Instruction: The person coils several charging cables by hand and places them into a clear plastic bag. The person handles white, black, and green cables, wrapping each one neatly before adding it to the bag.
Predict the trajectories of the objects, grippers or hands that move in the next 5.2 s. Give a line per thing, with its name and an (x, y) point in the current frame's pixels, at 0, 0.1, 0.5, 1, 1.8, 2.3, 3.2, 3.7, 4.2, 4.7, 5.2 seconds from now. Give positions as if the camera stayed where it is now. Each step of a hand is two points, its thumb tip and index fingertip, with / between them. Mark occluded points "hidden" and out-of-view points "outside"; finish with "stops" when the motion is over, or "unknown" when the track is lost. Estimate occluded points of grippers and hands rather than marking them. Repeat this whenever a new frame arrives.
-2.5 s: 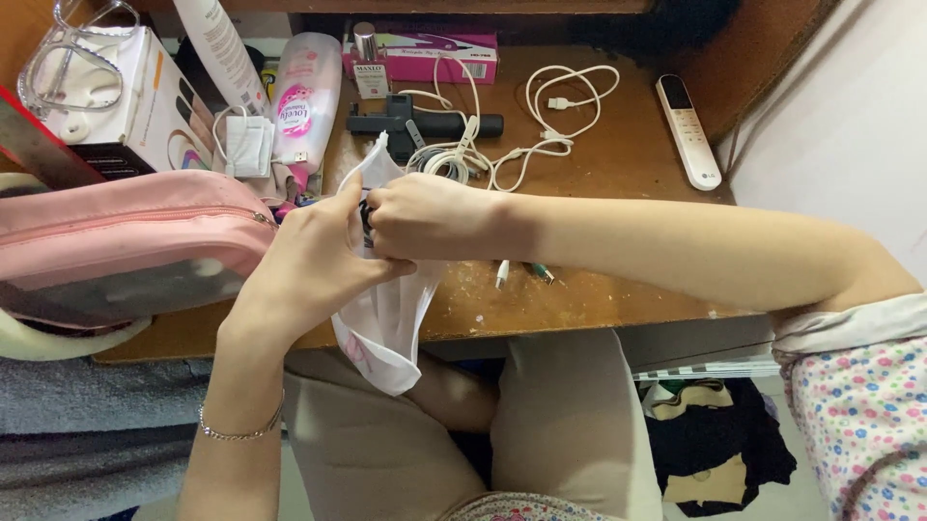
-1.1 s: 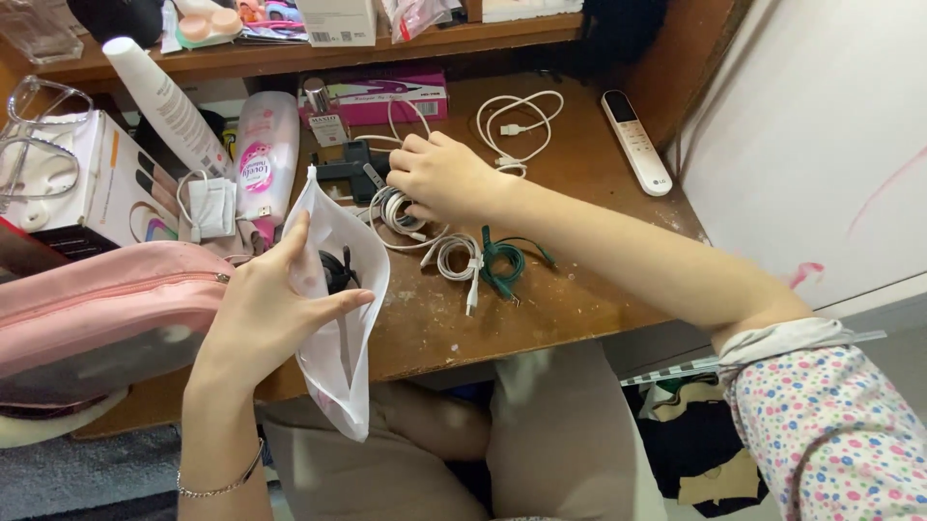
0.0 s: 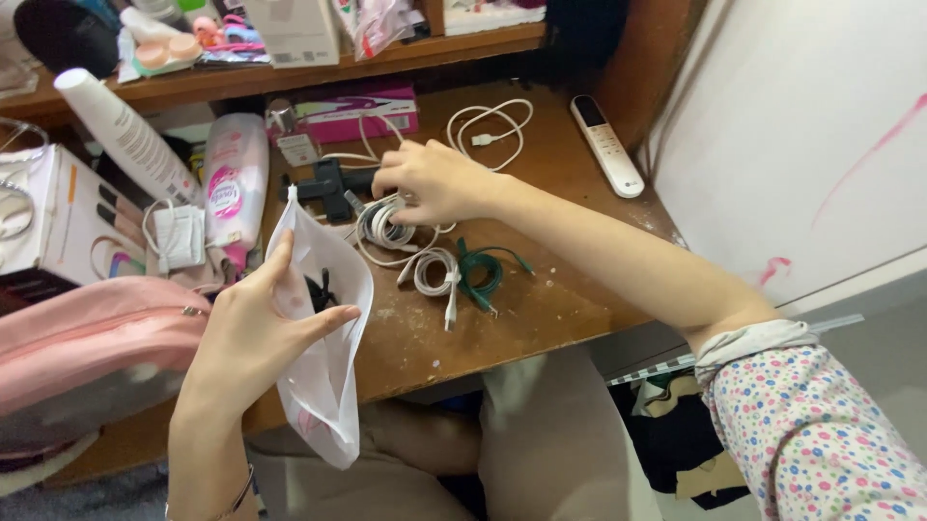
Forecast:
translucent plastic zip bag: (322, 330) (324, 329) (330, 320) (332, 318) (320, 326) (319, 346) (320, 335) (320, 313) (324, 307) stops
loosely looped white cable: (487, 133) (487, 133) (473, 152) (460, 186) (326, 170) (300, 309) (290, 331) (314, 327) stops
tightly coiled white cable: (385, 220) (391, 222) (391, 222) (391, 222) (391, 222) (391, 222) (391, 222) (391, 222) (394, 223) (398, 210) (391, 162)
left hand: (355, 311)/(283, 223) (355, 310)/(284, 222) (364, 304)/(292, 217) (365, 301)/(293, 217) (292, 286)/(290, 227) (246, 317)/(257, 247) (250, 325)/(239, 241) (249, 323)/(239, 239) (257, 314)/(245, 234) (263, 309)/(248, 230) (263, 315)/(254, 230)
right hand: (397, 217)/(384, 200) (398, 188)/(391, 167) (457, 186)/(448, 121) (481, 213)/(482, 185) (355, 159)/(339, 196) (332, 273)/(334, 282) (343, 326)/(297, 289) (361, 169)/(371, 166) (397, 205)/(399, 211) (406, 188)/(410, 200) (403, 159)/(391, 158)

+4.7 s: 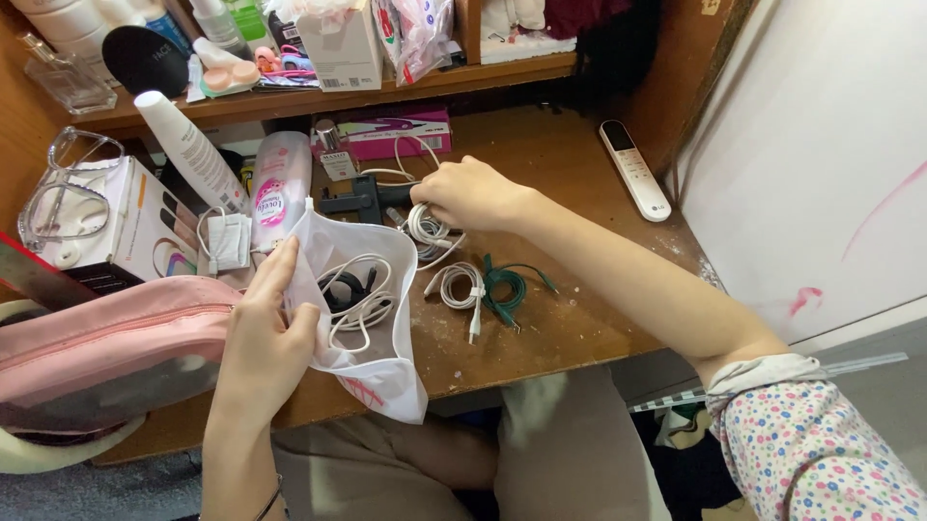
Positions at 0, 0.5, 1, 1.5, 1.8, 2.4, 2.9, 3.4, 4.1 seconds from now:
translucent plastic zip bag: (362, 311) (361, 313) (367, 332) (362, 340) (363, 335) (361, 317) (364, 316) (360, 315) (362, 331)
tightly coiled white cable: (429, 223) (426, 178) (327, 257) (333, 296) (339, 301) (350, 314) stops
coiled gray cable: (420, 240) (420, 240) (420, 240) (420, 240) (420, 240) (420, 240) (415, 237) (449, 200) (319, 255)
right hand: (437, 202)/(440, 214) (437, 175)/(425, 174) (320, 256)/(315, 227) (336, 284)/(335, 272) (339, 272)/(333, 271) (413, 217)/(413, 205) (433, 257)/(434, 246) (431, 190)/(435, 204) (334, 260)/(350, 264)

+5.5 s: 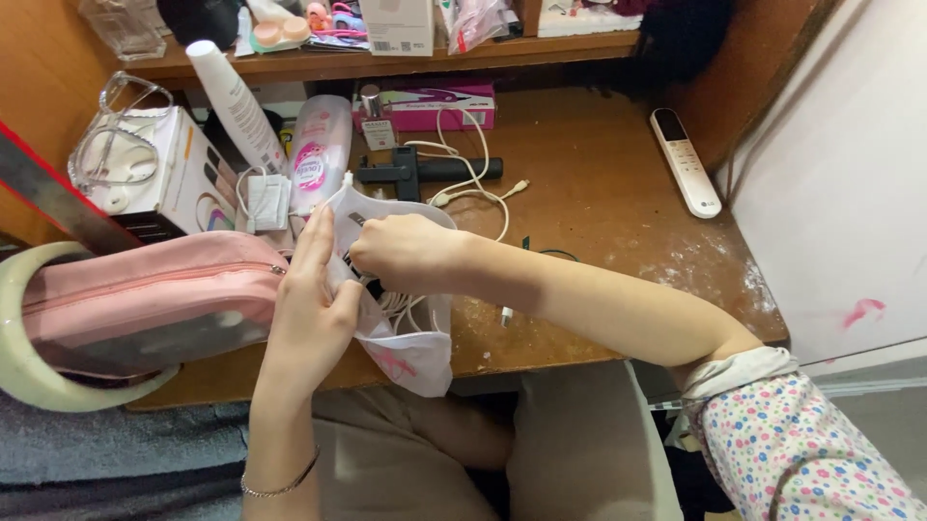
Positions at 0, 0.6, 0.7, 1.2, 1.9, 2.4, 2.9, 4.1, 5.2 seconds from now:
translucent plastic zip bag: (398, 307) (393, 285) (394, 284) (393, 284) (394, 286) (392, 296) (394, 308) (390, 292) (388, 293)
coiled gray cable: (362, 271) (375, 255) stops
long loose white cable: (466, 174) (466, 174) (466, 174) (486, 182) (505, 148) (423, 180) (372, 253) (399, 284) (399, 284)
green and white cable coils: (510, 308) (510, 308) (510, 308) (510, 308) (510, 308) (510, 308) (510, 308) (510, 308) (508, 274)
right hand: (385, 274)/(382, 271) (464, 201)/(449, 161) (476, 204)/(452, 161) (481, 180)/(472, 181) (513, 125)/(505, 122) (427, 131)/(416, 149) (371, 221)/(368, 239) (469, 211)/(477, 205) (526, 261)/(514, 272)

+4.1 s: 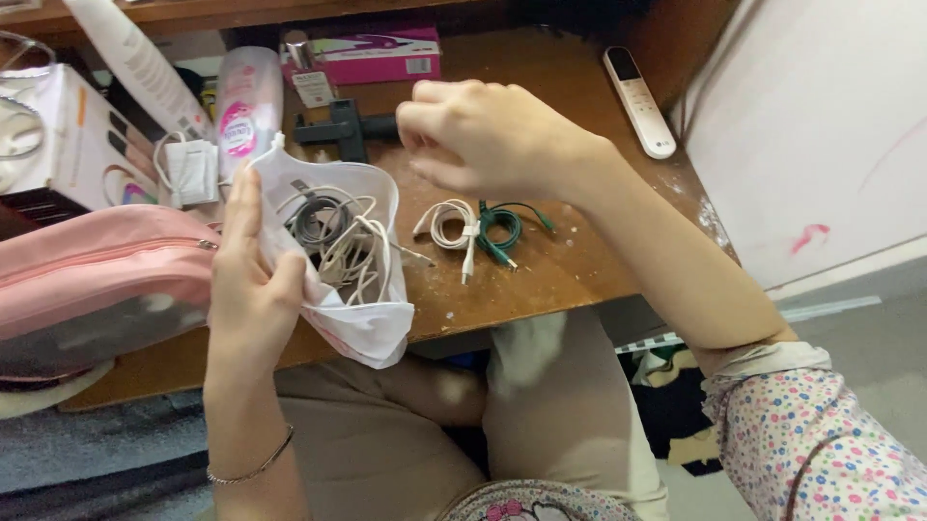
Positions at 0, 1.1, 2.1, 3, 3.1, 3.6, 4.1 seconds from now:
translucent plastic zip bag: (342, 258) (340, 258) (340, 282) (325, 280) (321, 280) (325, 279) (346, 269)
green and white cable coils: (477, 226) (469, 229) (335, 230) (301, 272) (296, 273) (306, 267) (306, 267)
left hand: (294, 266)/(252, 170) (286, 262)/(249, 170) (282, 282)/(246, 183) (262, 285)/(242, 188) (260, 285)/(242, 188) (181, 186)/(225, 150) (316, 153)/(329, 148)
right hand: (417, 162)/(426, 155) (487, 215)/(475, 228) (351, 203)/(344, 199) (360, 267)/(373, 281) (330, 253)/(337, 272) (339, 296)/(367, 280) (408, 299)/(417, 306)

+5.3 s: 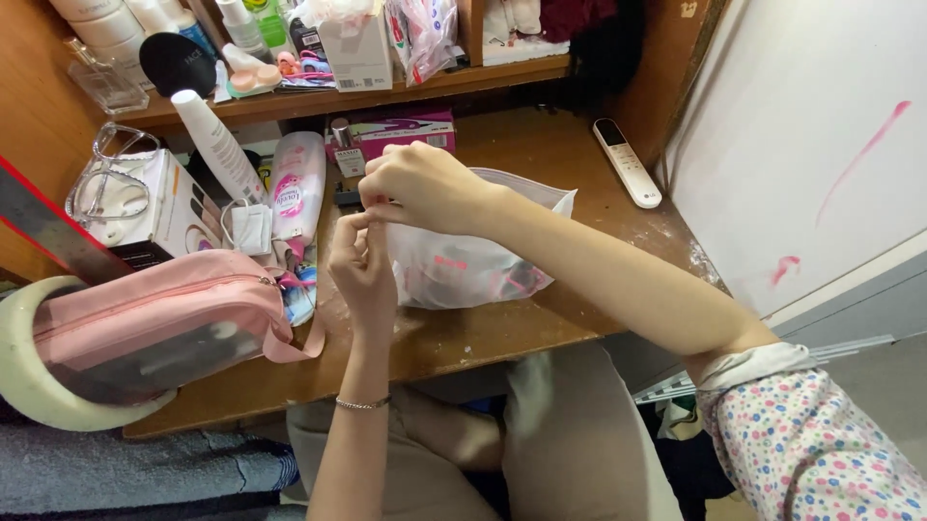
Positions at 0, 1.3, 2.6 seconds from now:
translucent plastic zip bag: (471, 258) (427, 239) (536, 128)
left hand: (368, 219)/(380, 218) (320, 218)/(332, 222) (463, 105)/(472, 107)
right hand: (370, 219)/(384, 211) (519, 190)/(511, 187) (629, 75)/(624, 76)

